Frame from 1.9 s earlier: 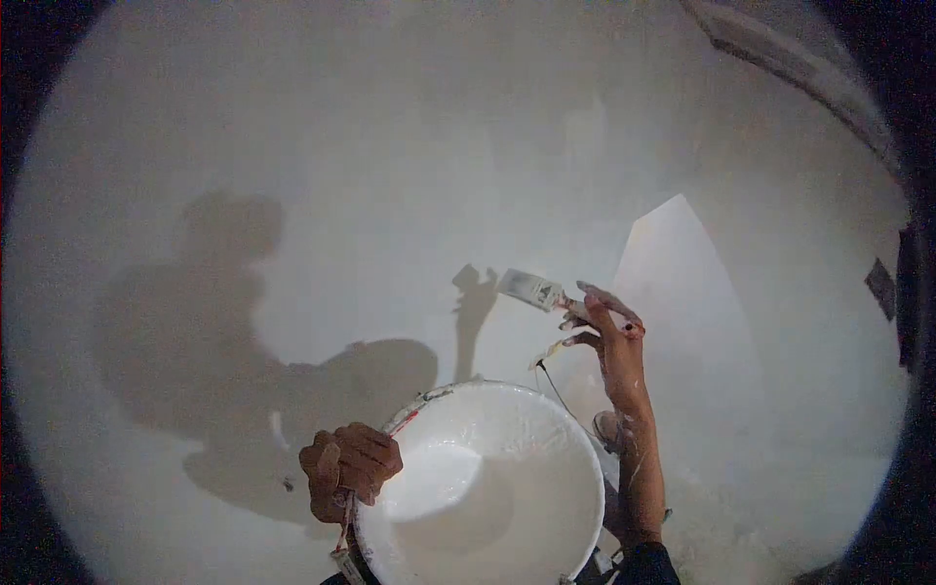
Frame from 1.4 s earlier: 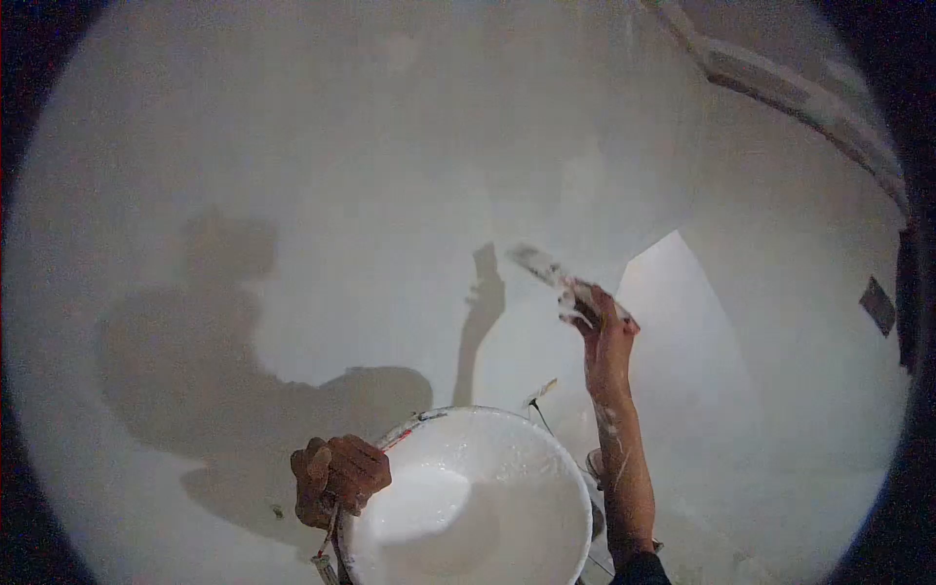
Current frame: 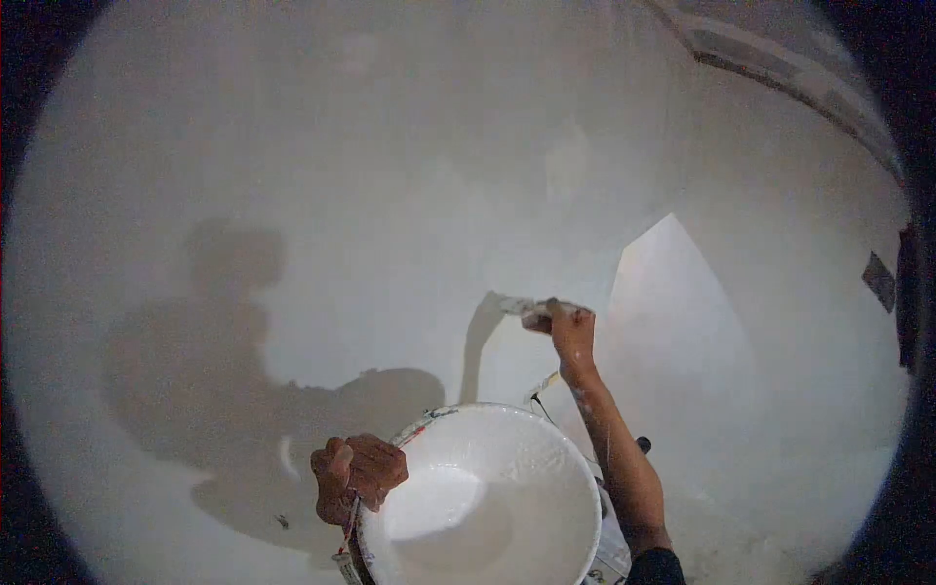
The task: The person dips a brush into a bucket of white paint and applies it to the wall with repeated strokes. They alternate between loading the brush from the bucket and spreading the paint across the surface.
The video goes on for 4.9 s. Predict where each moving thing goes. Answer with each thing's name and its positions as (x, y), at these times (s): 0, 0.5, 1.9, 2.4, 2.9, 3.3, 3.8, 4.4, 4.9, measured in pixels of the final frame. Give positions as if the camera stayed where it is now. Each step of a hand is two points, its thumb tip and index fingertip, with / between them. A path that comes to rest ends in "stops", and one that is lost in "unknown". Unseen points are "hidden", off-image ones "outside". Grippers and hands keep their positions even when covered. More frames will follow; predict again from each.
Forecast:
paintbrush with red handle: (532, 307) (518, 271) (521, 218) (542, 297) (515, 286) (540, 157) (535, 247) (511, 253) (512, 339)
right hand: (546, 293)/(533, 299) (548, 258)/(535, 265) (546, 206)/(537, 220) (558, 284)/(545, 292) (535, 271)/(524, 281) (562, 167)/(541, 173) (558, 233)/(546, 246) (536, 243)/(525, 251) (521, 328)/(513, 334)

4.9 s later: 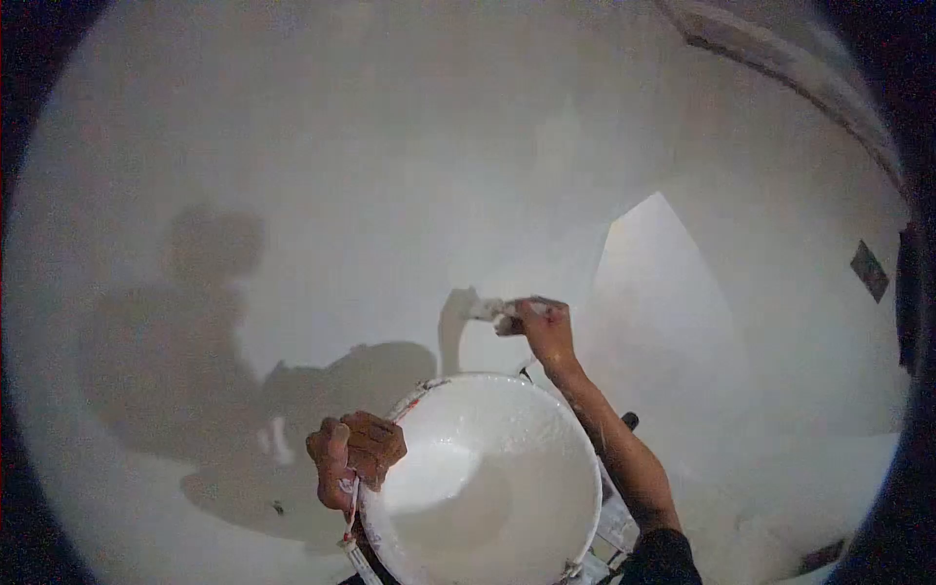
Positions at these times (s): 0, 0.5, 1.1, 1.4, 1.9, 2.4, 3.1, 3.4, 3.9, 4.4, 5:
paintbrush with red handle: (507, 309) (595, 366) (487, 443) (482, 441) (551, 367) (560, 318) (563, 362) (570, 355) (596, 312) (518, 260) (478, 248)
white paint bucket: (480, 486) (483, 484) (449, 454) (445, 442) (469, 437) (478, 454) (478, 447) (477, 442) (478, 453) (468, 452) (469, 459)
left hand: (346, 440)/(358, 473) (350, 448)/(347, 480) (376, 452)/(380, 478) (370, 454)/(374, 479) (367, 460)/(379, 485) (336, 453)/(335, 476) (362, 457)/(382, 478) (382, 460)/(393, 477) (340, 452)/(353, 476) (346, 449)/(373, 472) (337, 440)/(367, 465)
right hand: (518, 298)/(509, 304) (613, 343)/(626, 335) (493, 444)/(500, 428) (487, 446)/(487, 434) (566, 360)/(566, 352) (583, 303)/(581, 302) (575, 352)/(580, 345) (581, 346)/(586, 338) (609, 313)/(603, 302) (524, 279)/(518, 253) (499, 258)/(483, 241)

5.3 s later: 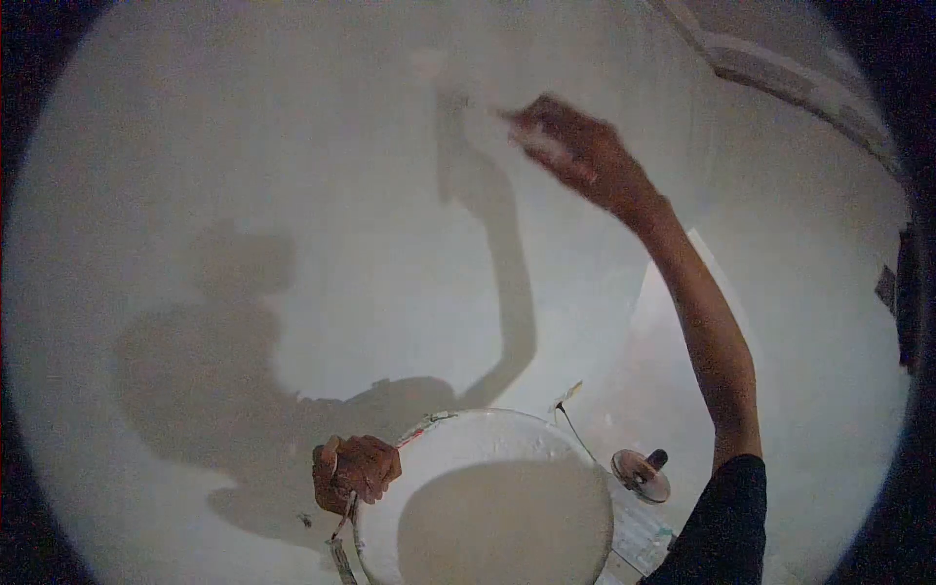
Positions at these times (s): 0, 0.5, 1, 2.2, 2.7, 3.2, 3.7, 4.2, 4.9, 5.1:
paintbrush with red handle: (506, 118) (511, 141) (522, 157) (514, 119) (508, 117) (504, 203) (521, 200) (513, 177) (479, 308) (486, 235)
left hand: (326, 459)/(364, 498) (328, 465)/(360, 495) (330, 458)/(361, 495) (328, 458)/(365, 504) (330, 467)/(370, 502) (327, 476)/(368, 505) (320, 459)/(362, 502) (330, 484)/(364, 505) (326, 467)/(358, 504) (345, 470)/(360, 504)
right hand: (519, 170)/(508, 144) (525, 189)/(501, 153) (536, 207)/(519, 168) (530, 165)/(518, 136) (520, 149)/(508, 126) (525, 221)/(503, 203) (546, 230)/(524, 203) (532, 230)/(512, 192) (516, 335)/(482, 300) (512, 293)/(487, 247)

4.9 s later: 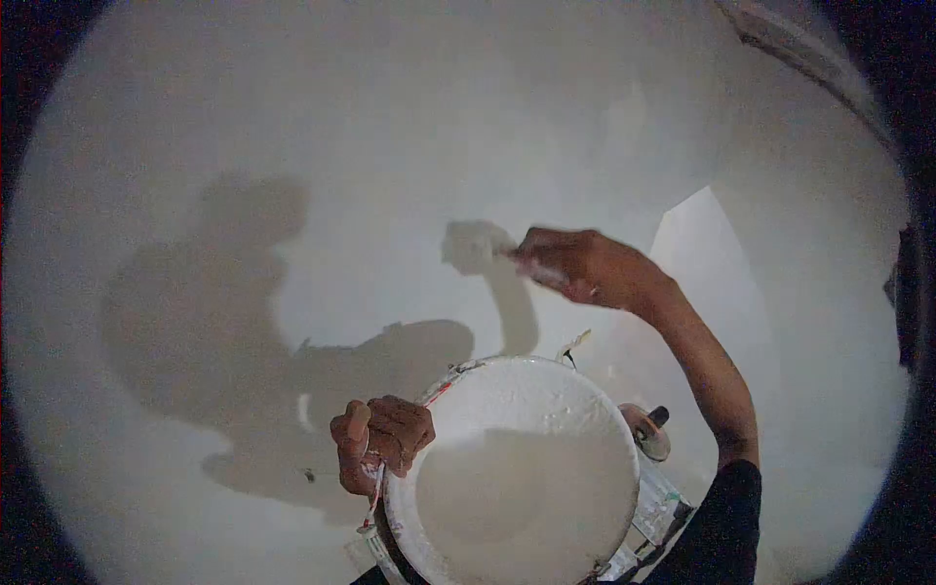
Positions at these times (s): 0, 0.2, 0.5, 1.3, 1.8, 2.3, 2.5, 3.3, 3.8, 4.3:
paintbrush with red handle: (506, 254) (516, 178) (521, 225) (512, 296) (534, 301) (617, 404) (554, 434) (503, 426) (513, 485) (562, 349)
white paint bucket: (510, 477) (508, 472) (511, 473) (518, 482) (524, 474) (504, 463) (492, 461) (476, 459) (487, 542) (502, 448)
left hand: (349, 430)/(380, 463) (366, 427)/(380, 459) (381, 425)/(381, 454) (358, 441)/(400, 479) (362, 427)/(392, 472) (365, 445)/(390, 479) (372, 457)/(392, 483) (389, 460)/(394, 479) (380, 548)/(394, 555) (389, 460)/(402, 481)
right hand: (544, 286)/(509, 246) (541, 241)/(516, 191) (548, 273)/(524, 231) (535, 313)/(519, 292) (557, 325)/(544, 305) (620, 397)/(648, 354) (560, 450)/(569, 406) (510, 429)/(509, 417) (519, 488)/(517, 474) (591, 321)/(582, 317)

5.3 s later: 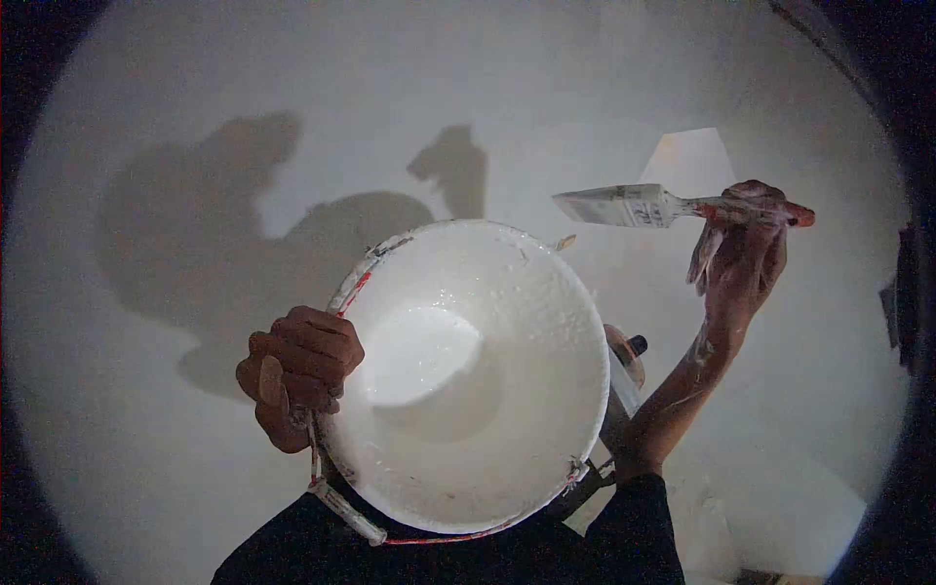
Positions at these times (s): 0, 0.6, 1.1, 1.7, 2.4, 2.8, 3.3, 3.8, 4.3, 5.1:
paintbrush with red handle: (680, 208) (604, 230) (675, 185) (618, 172) (582, 155) (530, 171) (439, 83) outside outside (481, 47)
white paint bucket: (462, 376) (452, 371) (451, 375) (458, 379) (460, 382) (460, 375) (474, 388) (481, 396) (494, 403) (490, 390)
left hand: (269, 370)/(316, 402) (253, 362)/(305, 398) (262, 361)/(304, 399) (245, 353)/(307, 383) (273, 344)/(319, 393) (282, 351)/(334, 388) (240, 335)/(297, 396) (224, 340)/(282, 403) (230, 371)/(297, 427) (232, 362)/(300, 413)
right hand: (766, 227)/(732, 191) (641, 188)/(640, 178) (709, 186)/(729, 185) (671, 170)/(651, 174) (620, 170)/(592, 162) (549, 192)/(535, 164) (496, 141)/(446, 86) (521, 12)/outside (552, 22)/outside (545, 117)/(500, 62)

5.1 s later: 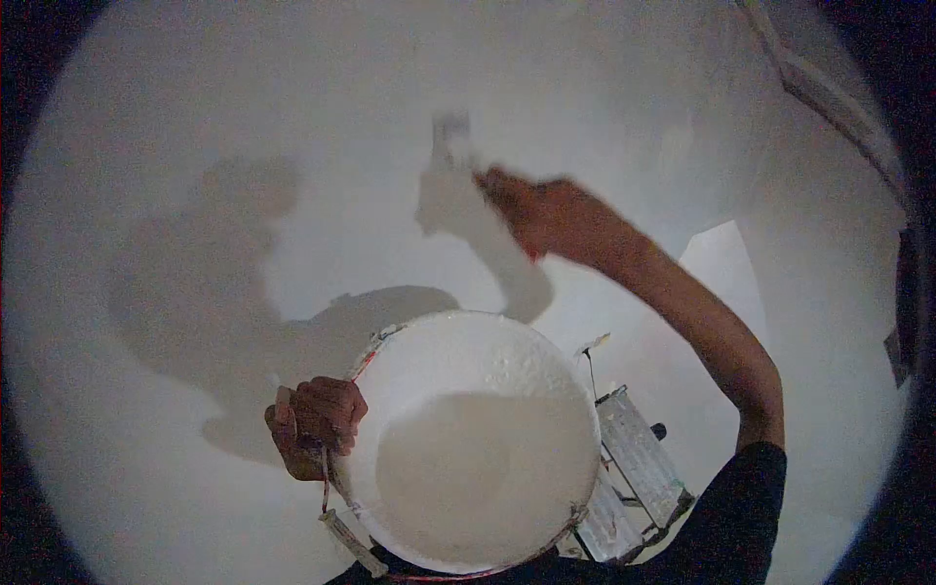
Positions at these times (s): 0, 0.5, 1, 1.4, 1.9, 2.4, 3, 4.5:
paintbrush with red handle: (477, 173) (501, 129) (439, 208) (451, 101) (440, 157) (438, 219) (407, 189) (640, 380)
white paint bucket: (465, 442) (466, 443) (460, 445) (455, 445) (454, 446) (442, 446) (447, 468) (409, 450)
left hand: (274, 404)/(320, 449) (275, 411)/(324, 455) (271, 412)/(320, 455) (268, 409)/(319, 451) (266, 414)/(319, 454) (256, 404)/(309, 444) (249, 412)/(303, 459) (285, 408)/(317, 430)
right hand: (522, 235)/(490, 186) (533, 196)/(509, 145) (482, 269)/(457, 226) (472, 183)/(456, 123) (476, 237)/(446, 183) (485, 255)/(448, 219) (449, 239)/(433, 197) (674, 393)/(674, 374)

